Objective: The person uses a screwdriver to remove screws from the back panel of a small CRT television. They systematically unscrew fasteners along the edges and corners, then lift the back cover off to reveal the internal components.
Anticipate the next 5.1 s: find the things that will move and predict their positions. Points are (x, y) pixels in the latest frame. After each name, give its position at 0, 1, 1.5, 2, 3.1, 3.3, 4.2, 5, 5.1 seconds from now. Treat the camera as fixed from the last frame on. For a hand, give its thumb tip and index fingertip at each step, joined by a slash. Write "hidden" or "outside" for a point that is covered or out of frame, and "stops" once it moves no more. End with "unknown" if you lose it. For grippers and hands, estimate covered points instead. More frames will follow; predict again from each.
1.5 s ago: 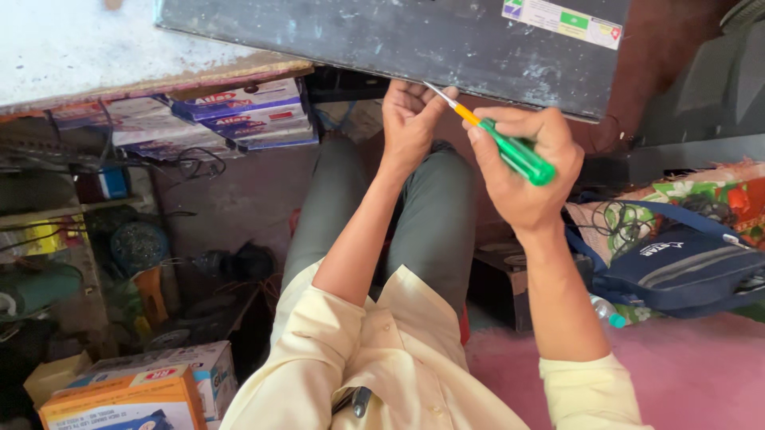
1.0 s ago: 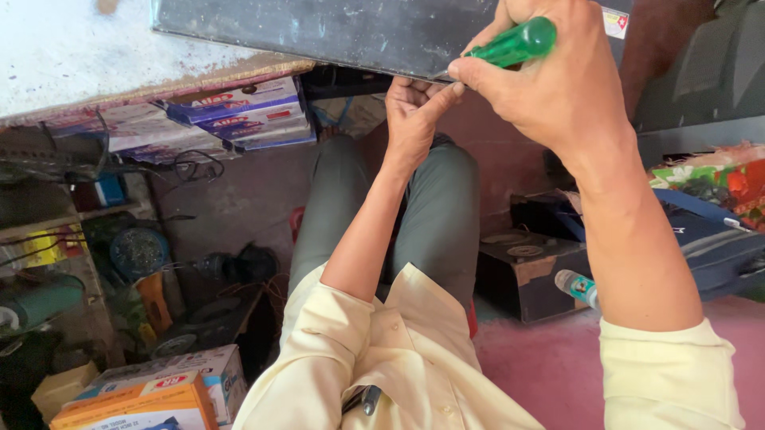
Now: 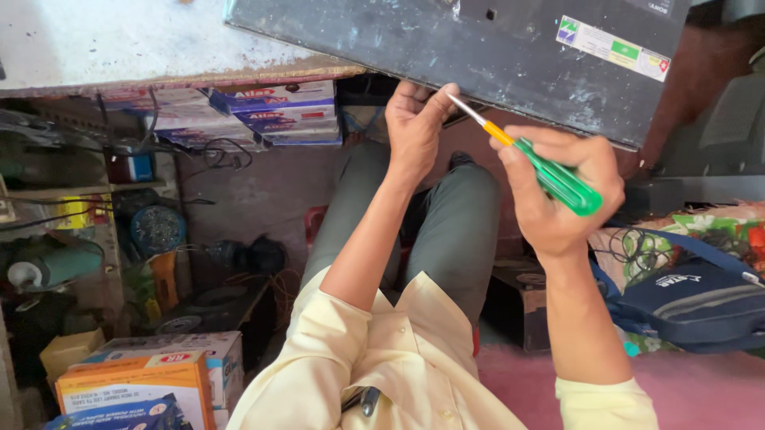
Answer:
green-handled screwdriver: (521, 148) (499, 158) (489, 190) (500, 140) (495, 187) (491, 169) (467, 116) (456, 173) (444, 168)
scuffed black television: (478, 42) (481, 62) (481, 72) (479, 71) (485, 51) (475, 55) (470, 56) (477, 55) (476, 54)
left hand: (449, 92)/(440, 79) (463, 125)/(462, 120) (474, 128)/(465, 123) (468, 127)/(467, 120) (470, 123)/(461, 117) (461, 120)/(450, 110) (438, 119)/(425, 102) (401, 118)/(380, 97) (396, 118)/(374, 96)
right hand: (508, 148)/(543, 156) (469, 159)/(490, 147) (467, 180)/(481, 167) (468, 139)/(486, 131) (485, 190)/(503, 191) (486, 169)/(506, 163) (443, 125)/(455, 113) (448, 174)/(465, 169) (434, 167)/(451, 162)

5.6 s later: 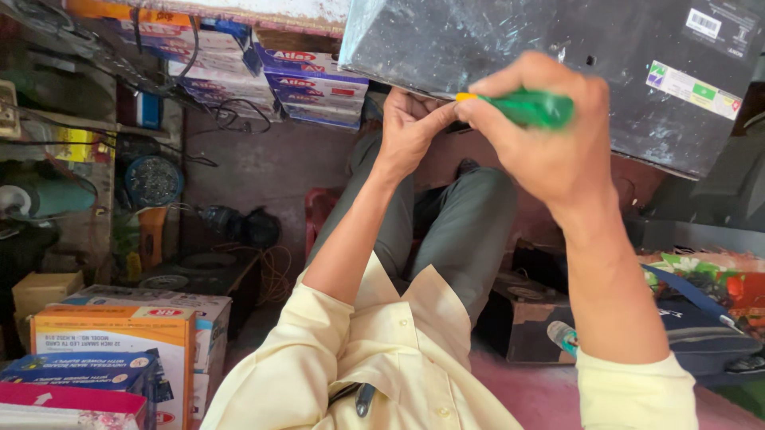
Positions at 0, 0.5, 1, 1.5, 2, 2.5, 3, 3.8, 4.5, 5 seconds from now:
green-handled screwdriver: (500, 105) (507, 113) (556, 125) (490, 122) (457, 157) (450, 166) (440, 132) (401, 150) (392, 160) (457, 128)
left hand: (456, 109)/(443, 83) (460, 111)/(448, 87) (451, 105)/(435, 80) (446, 107)/(431, 78) (453, 108)/(438, 89) (440, 105)/(419, 78) (421, 96)/(402, 74) (425, 98)/(399, 64) (422, 97)/(399, 67) (426, 110)/(410, 89)
right hand: (470, 107)/(488, 101) (491, 107)/(502, 108) (528, 116)/(547, 115) (475, 116)/(488, 118) (437, 166)/(449, 156) (435, 176)/(451, 175) (419, 129)/(439, 123) (380, 159)/(390, 144) (377, 170)/(387, 169) (463, 125)/(474, 121)

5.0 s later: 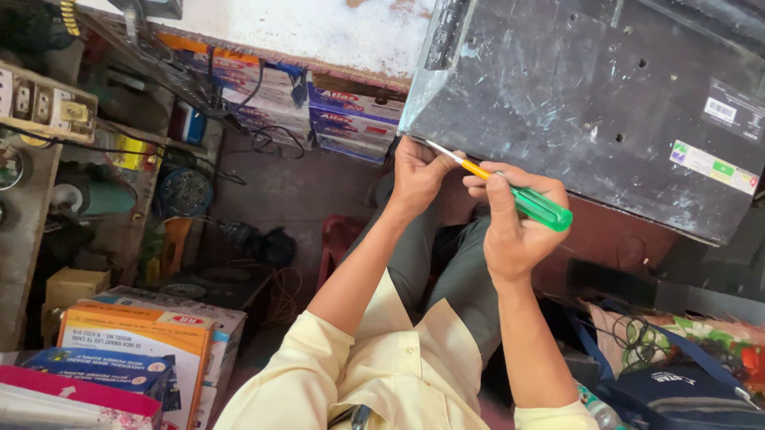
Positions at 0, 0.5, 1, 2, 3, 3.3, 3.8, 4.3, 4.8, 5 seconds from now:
green-handled screwdriver: (495, 182) (621, 251) (677, 204) outside (660, 289) (637, 284) (635, 288) (592, 292) (567, 290) (567, 284)
scuffed black television: (592, 105) (625, 76) (611, 56) (612, 88) (590, 146) (586, 150) (585, 144) (583, 150) stops
left hand: (460, 154)/(447, 133) (419, 82)/(439, 81) (425, 159)/(446, 151) (605, 228)/(607, 208) (557, 191)/(559, 175) (540, 181)/(545, 173) (542, 179)/(545, 169) (540, 181)/(546, 170) (545, 186)/(550, 173) (547, 185)/(551, 172)
right hand: (501, 180)/(512, 176) (649, 224)/(664, 215) (699, 154)/(681, 169) outside (653, 296)/(686, 300) (619, 288)/(657, 294) (605, 285)/(632, 306) (569, 286)/(595, 308) (542, 279)/(560, 296) (546, 274)/(561, 285)

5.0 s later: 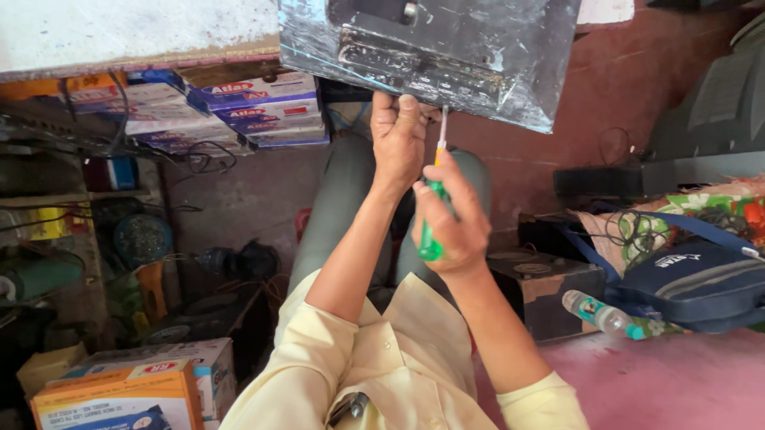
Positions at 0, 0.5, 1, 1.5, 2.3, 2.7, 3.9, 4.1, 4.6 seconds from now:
green-handled screwdriver: (436, 184) (472, 133) (498, 148) (447, 175) (466, 179) (492, 180) (543, 164) (550, 174) (500, 197)
scuffed black television: (430, 45) (433, 44) (432, 47) (430, 38) (432, 31) (427, 29) (424, 42) (432, 47) (415, 40)
left hand: (408, 96)/(408, 81) (414, 93)/(410, 76) (420, 89)/(413, 74) (417, 87)/(411, 74) (422, 92)/(414, 73) (435, 94)/(436, 80) (437, 93)/(439, 80) (447, 100)/(445, 86) (478, 113)/(470, 98)
right hand: (418, 182)/(425, 186) (433, 118)/(446, 120) (461, 126)/(481, 126) (425, 174)/(435, 177) (443, 183)/(462, 188) (470, 190)/(495, 194) (519, 150)/(542, 151) (525, 161)/(548, 164) (481, 192)/(499, 202)

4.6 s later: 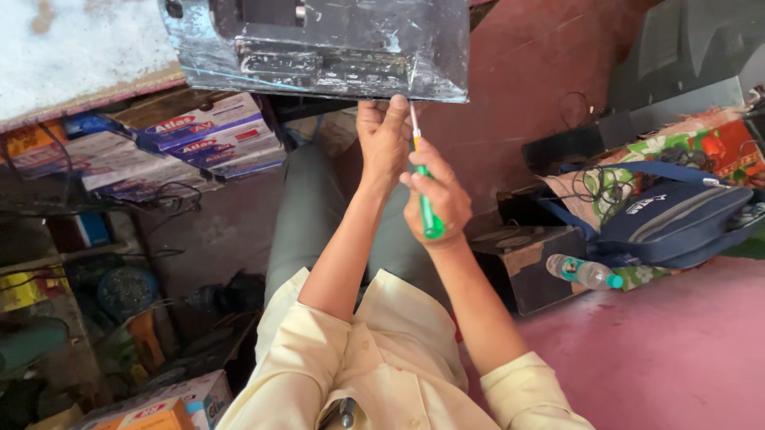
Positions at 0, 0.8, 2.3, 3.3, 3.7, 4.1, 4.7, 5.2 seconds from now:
green-handled screwdriver: (422, 170) (459, 171) (477, 131) (416, 177) (449, 176) (483, 162) (472, 168) (525, 159)
scuffed black television: (323, 42) (317, 43) (326, 60) (321, 45) (320, 41) (316, 35) stops
right hand: (406, 169)/(420, 174) (438, 175)/(464, 181) (443, 113)/(465, 116) (399, 180)/(407, 183) (428, 179)/(449, 183) (484, 179)/(487, 151) (470, 188)/(480, 162) (518, 173)/(525, 141)

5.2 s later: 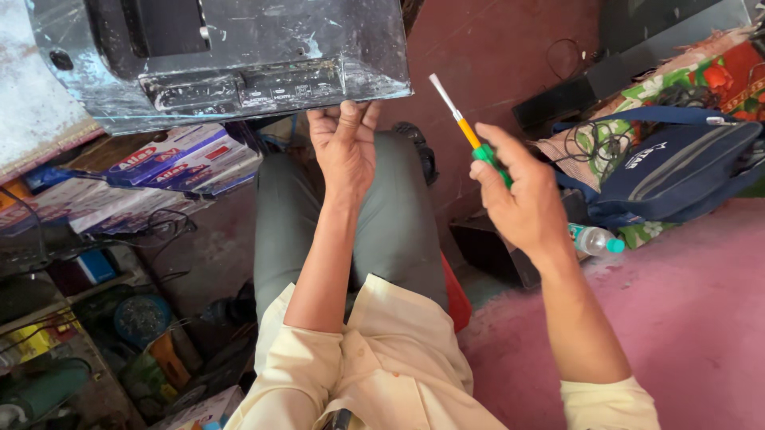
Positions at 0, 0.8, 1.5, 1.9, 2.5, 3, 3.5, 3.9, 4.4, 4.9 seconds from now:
green-handled screwdriver: (480, 150) (480, 86) (424, 47) (447, 49) (485, 75) (498, 85) (459, 108) (436, 80) outside hidden
scuffed black television: (229, 53) (222, 49) (221, 48) (217, 51) (223, 58) (230, 63) (258, 54) (228, 19) outside outside
left hand: (349, 105)/(332, 87) (361, 103)/(351, 89) (362, 103)/(352, 87) (359, 104)/(350, 89) (362, 105)/(350, 89) (360, 102)/(354, 88) (339, 95)/(340, 80) (285, 158)/(284, 137) (175, 168)/(200, 142) (223, 185)/(242, 160)
right hand: (474, 167)/(477, 130) (486, 93)/(472, 80) (432, 23)/(424, 16) (455, 50)/(437, 36) (496, 77)/(477, 64) (507, 92)/(488, 84) (444, 102)/(441, 114) (419, 71)/(407, 79) outside unknown

